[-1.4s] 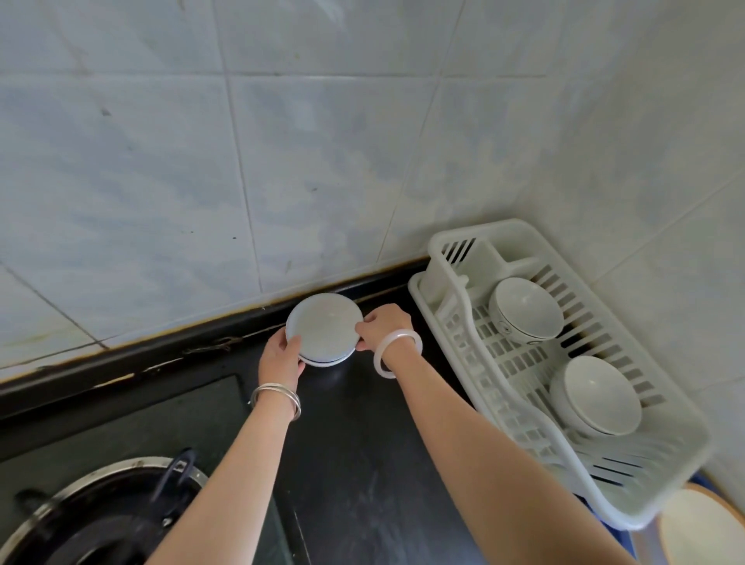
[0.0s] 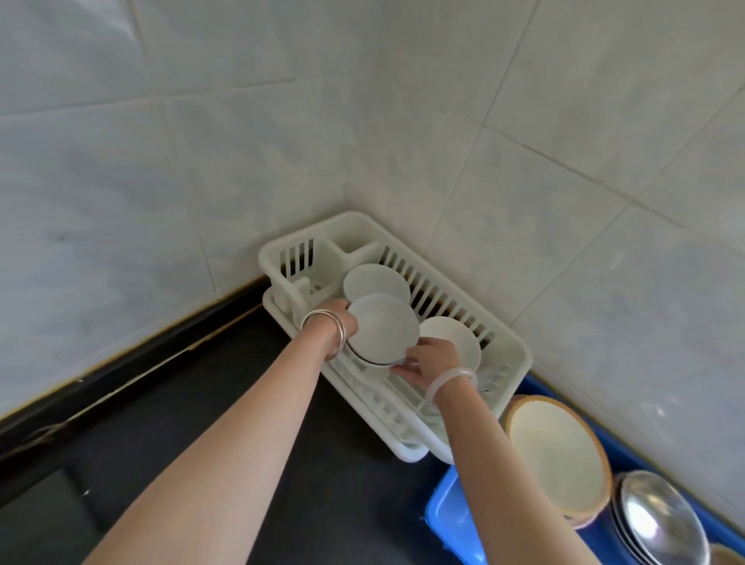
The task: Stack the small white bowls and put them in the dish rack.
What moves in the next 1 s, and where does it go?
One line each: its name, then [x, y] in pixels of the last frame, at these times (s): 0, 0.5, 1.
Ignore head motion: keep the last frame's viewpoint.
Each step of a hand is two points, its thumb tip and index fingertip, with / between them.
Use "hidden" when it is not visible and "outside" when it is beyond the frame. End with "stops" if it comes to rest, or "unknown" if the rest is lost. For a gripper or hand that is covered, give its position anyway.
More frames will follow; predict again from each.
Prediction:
stack of small white bowls: [381, 330] [380, 345] [383, 346]
left hand: [348, 327]/[358, 312] [350, 334]/[354, 335] [364, 321]/[360, 311]
right hand: [403, 356]/[403, 346] [404, 369]/[402, 367] [407, 353]/[399, 358]

